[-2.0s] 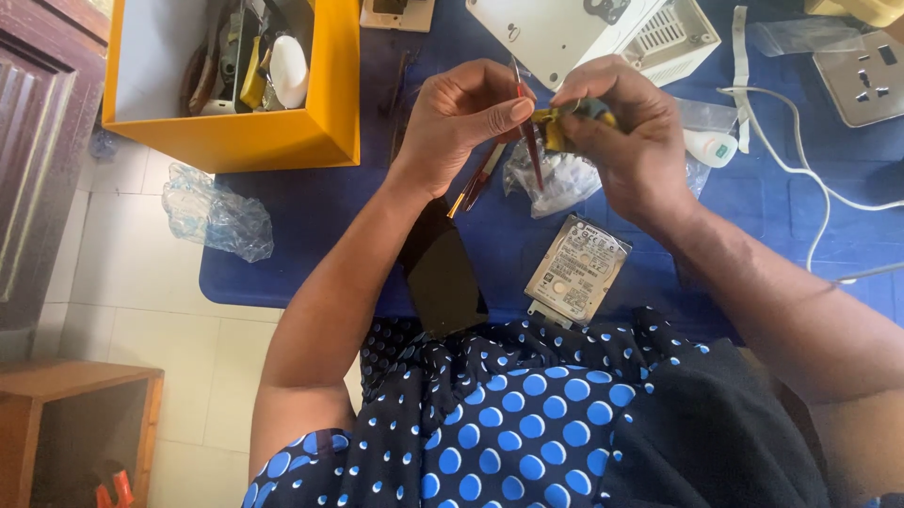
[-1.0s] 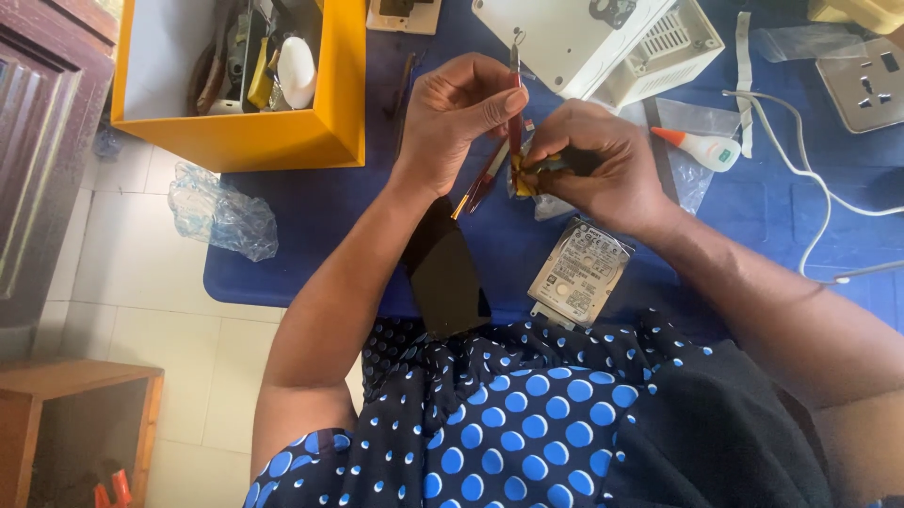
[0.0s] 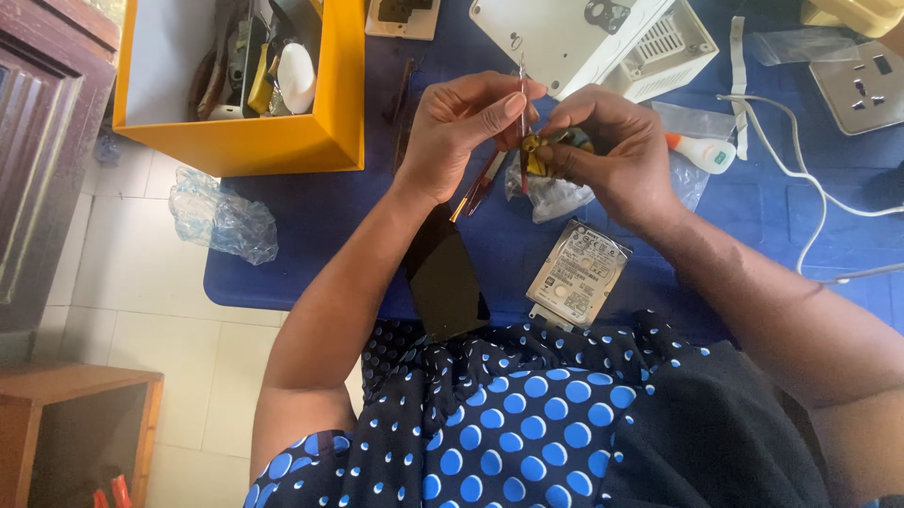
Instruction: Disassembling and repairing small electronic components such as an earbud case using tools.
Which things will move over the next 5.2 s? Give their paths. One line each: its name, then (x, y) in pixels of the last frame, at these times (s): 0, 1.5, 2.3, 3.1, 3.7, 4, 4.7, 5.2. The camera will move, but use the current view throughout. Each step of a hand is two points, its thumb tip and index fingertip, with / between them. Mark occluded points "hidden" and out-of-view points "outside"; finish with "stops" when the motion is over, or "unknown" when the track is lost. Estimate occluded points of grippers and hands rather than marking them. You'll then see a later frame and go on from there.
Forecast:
dark red eyeglass temple arm with metal tip: (524, 124) (524, 114) (517, 111) (517, 116) (534, 158) stops
yellow and black patterned cloth: (547, 151) (543, 172) (542, 185) (580, 135) (608, 126) (622, 106) (621, 113) (616, 121)
left hand: (515, 103)/(534, 96) (519, 101)/(538, 102) (506, 86)/(525, 87) (510, 91)/(535, 73) (540, 129)/(567, 104) (541, 133)/(567, 107) (543, 132)/(568, 106) (538, 130)/(560, 102)
right hand: (548, 157)/(555, 137) (547, 149)/(531, 143) (533, 171)/(520, 160) (557, 153)/(565, 126) (563, 128)/(579, 117) (576, 108)/(597, 98) (572, 114)/(591, 102) (573, 115)/(591, 110)

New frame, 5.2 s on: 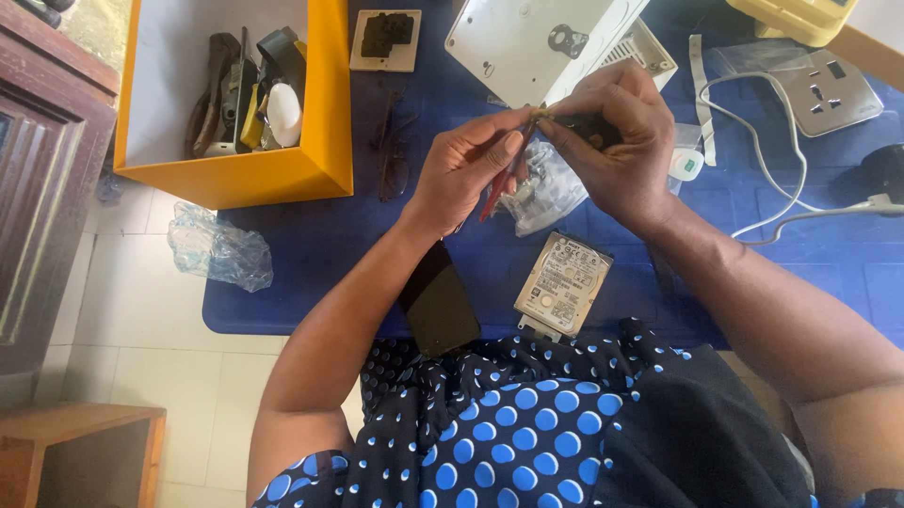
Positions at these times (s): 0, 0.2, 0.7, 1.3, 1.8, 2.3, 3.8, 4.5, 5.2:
dark red eyeglass temple arm with metal tip: (508, 167) (508, 160) (508, 163) (509, 162) (511, 155) (515, 145) (521, 140) (532, 124) (519, 118)
left hand: (514, 141)/(533, 114) (509, 139)/(527, 106) (512, 141)/(530, 111) (511, 140)/(531, 108) (507, 131)/(541, 103) (509, 128)/(541, 102) (504, 124)/(524, 92) (523, 143)/(533, 129) (518, 139)/(522, 114)
right hand: (545, 126)/(560, 120) (545, 127)/(558, 118) (546, 128)/(560, 118) (544, 132)/(558, 122) (541, 136)/(553, 125) (548, 127)/(564, 117) (545, 134)/(544, 121) (556, 125)/(555, 115) (569, 116)/(556, 102)

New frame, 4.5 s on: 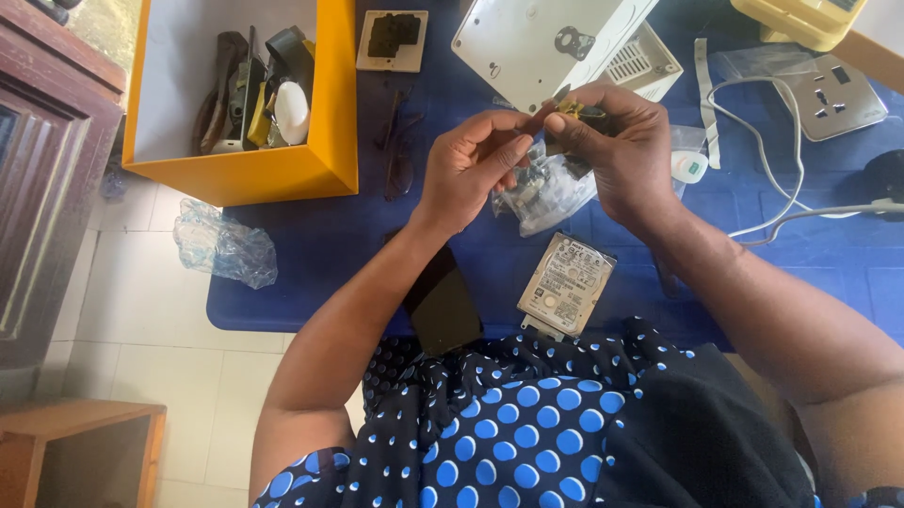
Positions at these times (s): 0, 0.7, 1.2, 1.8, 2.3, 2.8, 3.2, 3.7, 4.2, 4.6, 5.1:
dark red eyeglass temple arm with metal tip: (531, 124) (519, 118) (540, 128) (546, 145) (547, 149) (541, 138) (540, 140) (537, 139) (536, 134) (542, 143) (543, 138)
yellow and black patterned cloth: (576, 124) (570, 124) (584, 142) (611, 131) (619, 118) (592, 156) (591, 156) (582, 169) (585, 170) (607, 130) (580, 168)
left hand: (522, 143)/(533, 128) (517, 138)/(522, 114) (536, 160)/(540, 112) (542, 176)/(549, 129) (541, 181)/(549, 132) (536, 171)/(543, 124) (535, 172)/(542, 124) (533, 169)/(540, 123) (530, 168)/(537, 121) (535, 176)/(544, 127) (536, 175)/(543, 123)
right hand: (555, 125)/(554, 114) (568, 116)/(555, 101) (548, 142)/(555, 128) (568, 125)/(576, 117) (574, 114)/(585, 105) (556, 144)/(555, 126) (558, 145)/(555, 127) (554, 162)/(546, 144) (552, 160)/(546, 143) (572, 128)/(581, 114) (552, 172)/(551, 150)

